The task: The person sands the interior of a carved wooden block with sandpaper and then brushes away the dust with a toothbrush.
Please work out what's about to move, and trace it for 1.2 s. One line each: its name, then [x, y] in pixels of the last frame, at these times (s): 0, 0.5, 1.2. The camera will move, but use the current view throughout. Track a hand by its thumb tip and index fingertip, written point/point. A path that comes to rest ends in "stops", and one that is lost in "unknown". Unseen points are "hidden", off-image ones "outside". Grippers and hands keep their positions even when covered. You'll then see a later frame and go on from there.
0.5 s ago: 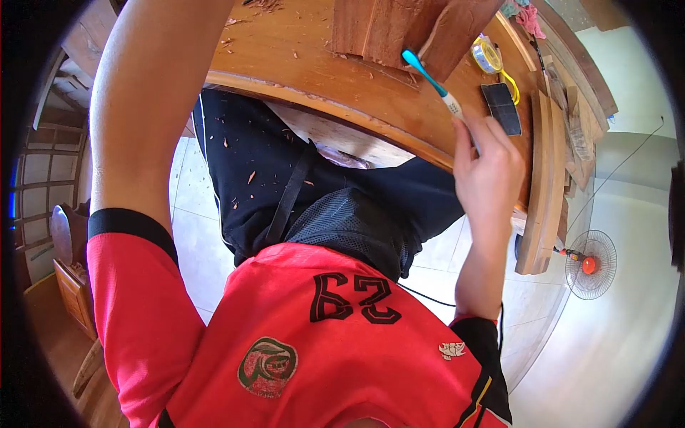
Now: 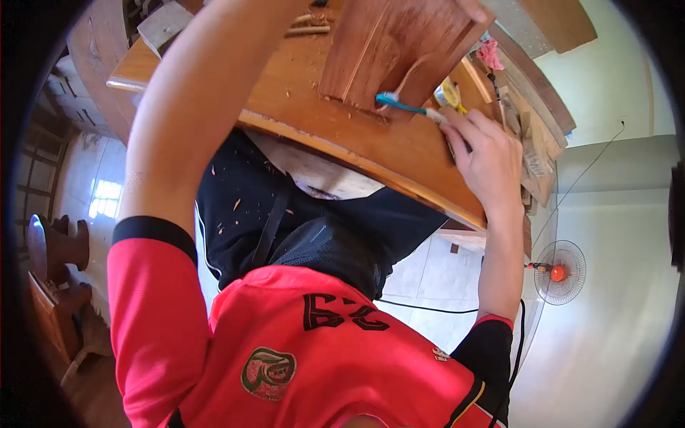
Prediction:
teal and white toothbrush: [422, 111] [453, 77] [466, 88]
left hand: [477, 23]/outside [498, 27]/outside [483, 51]/[439, 7]
right hand: [451, 127]/[452, 116] [483, 94]/[483, 83] [498, 101]/[508, 97]

